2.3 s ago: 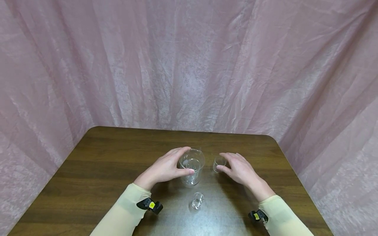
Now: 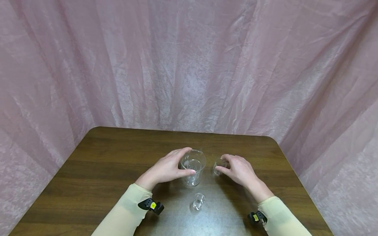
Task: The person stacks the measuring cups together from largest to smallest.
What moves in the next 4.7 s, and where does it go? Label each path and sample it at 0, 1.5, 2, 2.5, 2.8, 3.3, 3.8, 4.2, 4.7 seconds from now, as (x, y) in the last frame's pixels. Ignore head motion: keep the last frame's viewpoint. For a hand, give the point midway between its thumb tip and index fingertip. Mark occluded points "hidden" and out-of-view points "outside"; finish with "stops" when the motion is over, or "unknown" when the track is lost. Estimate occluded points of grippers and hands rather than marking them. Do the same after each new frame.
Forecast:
medium clear glass measuring cup: (220, 165) (220, 161) (220, 158) (219, 157) (218, 156) (217, 154) (213, 154) (209, 154) (205, 154)
right hand: (217, 164) (216, 159) (216, 157) (216, 155) (215, 154) (214, 153) (210, 152) (205, 152) (201, 153)

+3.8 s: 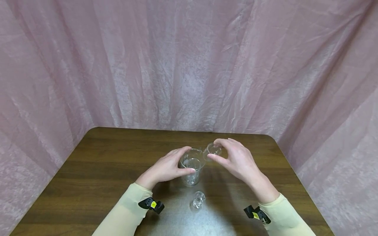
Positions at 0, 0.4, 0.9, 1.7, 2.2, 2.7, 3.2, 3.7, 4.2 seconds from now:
medium clear glass measuring cup: (213, 152) (208, 152) (204, 153) (200, 154) (198, 156) (197, 158) (195, 160) (194, 162) (193, 162)
right hand: (209, 150) (205, 151) (201, 151) (196, 152) (195, 153) (193, 155) (191, 158) (190, 159) (190, 161)

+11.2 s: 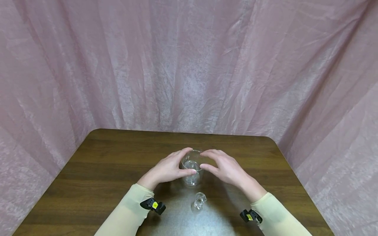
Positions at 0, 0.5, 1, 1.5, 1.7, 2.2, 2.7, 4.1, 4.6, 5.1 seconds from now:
right hand: (198, 159) (203, 163) (205, 170) (205, 177) (205, 181) (202, 189) (199, 194) (198, 199) stops

